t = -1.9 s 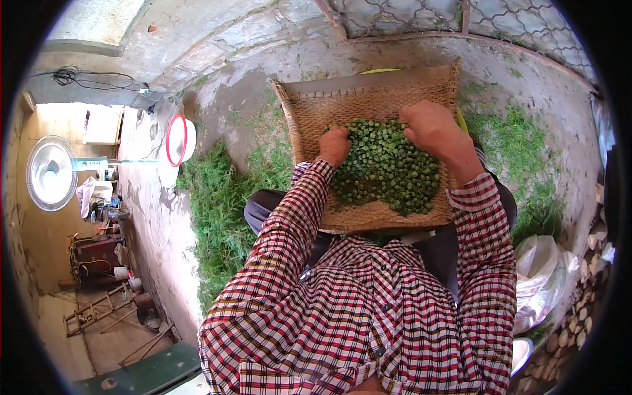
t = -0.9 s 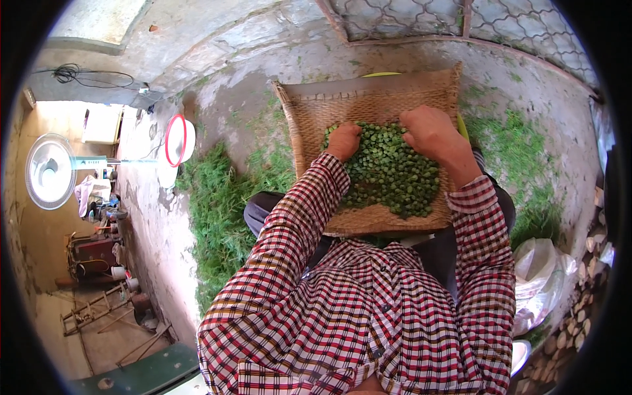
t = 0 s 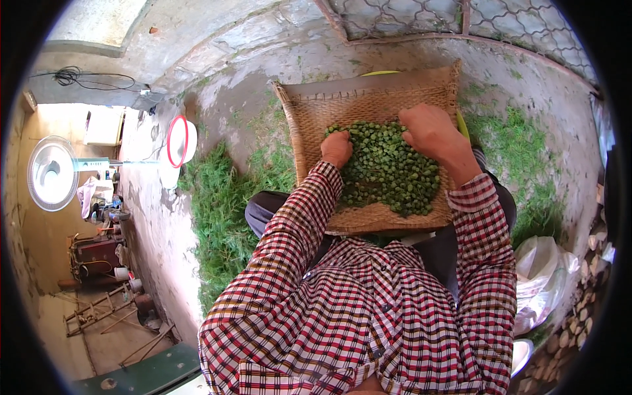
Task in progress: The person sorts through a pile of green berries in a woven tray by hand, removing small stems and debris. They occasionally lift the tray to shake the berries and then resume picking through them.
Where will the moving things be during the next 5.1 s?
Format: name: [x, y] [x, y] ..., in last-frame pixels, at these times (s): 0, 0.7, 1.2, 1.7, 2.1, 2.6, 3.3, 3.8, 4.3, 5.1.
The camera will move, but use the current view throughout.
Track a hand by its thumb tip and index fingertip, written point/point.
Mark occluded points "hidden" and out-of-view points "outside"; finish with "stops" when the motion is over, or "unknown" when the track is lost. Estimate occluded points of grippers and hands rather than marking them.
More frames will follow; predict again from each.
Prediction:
left hand: [349, 143]/[345, 142] [320, 132]/[318, 136] [281, 137]/[279, 135] [351, 153]/[355, 148] [346, 153]/[350, 149] [339, 148]/[336, 147] [271, 144]/[266, 130] [377, 191]/[382, 178] [408, 210]/[412, 205] [374, 186]/[377, 178]

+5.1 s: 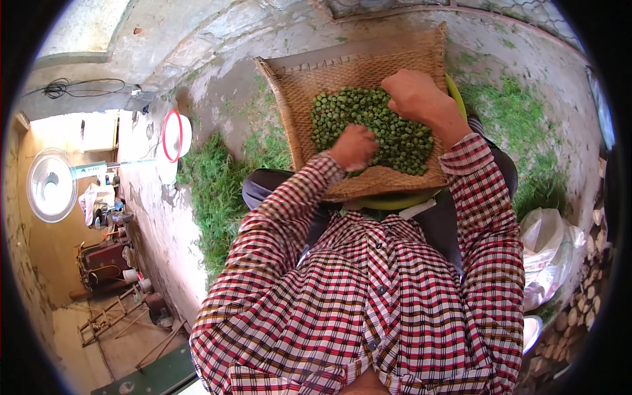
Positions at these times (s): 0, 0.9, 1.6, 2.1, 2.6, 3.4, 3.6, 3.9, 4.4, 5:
left hand: [369, 160]/[371, 152] [322, 139]/[318, 139] [311, 132]/[310, 123] [294, 143]/[290, 132] [300, 138]/[294, 128] [292, 150]/[286, 139] [286, 154]/[279, 142] [290, 151]/[282, 139] [242, 101]/[249, 94] [235, 102]/[244, 96]
right hand: [397, 101]/[399, 94] [396, 101]/[399, 93] [400, 101]/[402, 92] [436, 117]/[437, 104] [494, 148]/[493, 140] [505, 137]/[499, 132] [497, 131]/[492, 126] [485, 129]/[480, 127] [401, 141]/[402, 140] [356, 137]/[363, 134]

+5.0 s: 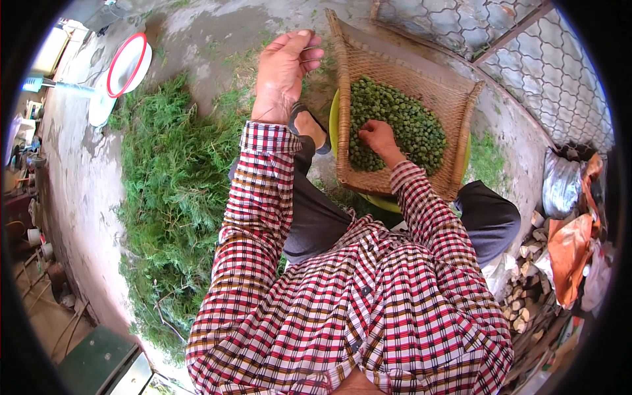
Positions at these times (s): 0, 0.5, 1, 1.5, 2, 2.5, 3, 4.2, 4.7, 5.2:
left hand: [302, 33]/[312, 34] [328, 38]/[335, 40] [341, 43]/[346, 45] [349, 46]/[354, 49] [357, 47]/[361, 48] [357, 48]/[360, 49] [357, 47]/[361, 50] [374, 56]/[373, 56] stops
right hand: [360, 133]/[365, 132] [389, 143]/[389, 143] [441, 211]/[443, 212] [411, 176]/[413, 170] [365, 174]/[362, 165] [359, 169]/[358, 164] [392, 155]/[390, 157] [406, 150]/[423, 135] [364, 163]/[374, 136] [408, 160]/[411, 155]

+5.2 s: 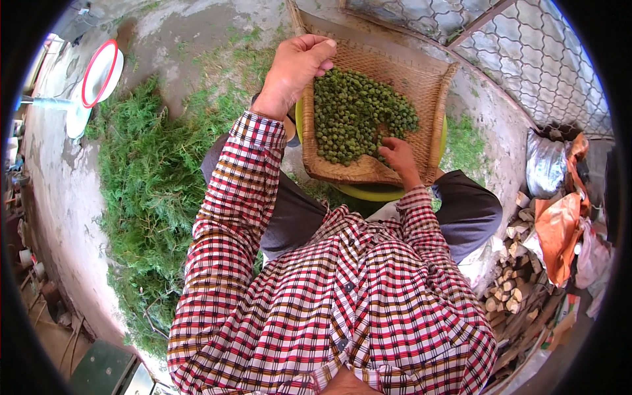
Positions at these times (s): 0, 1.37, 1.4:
right hand: [381, 147]/[384, 141] [369, 131]/[370, 133] [368, 132]/[368, 133]

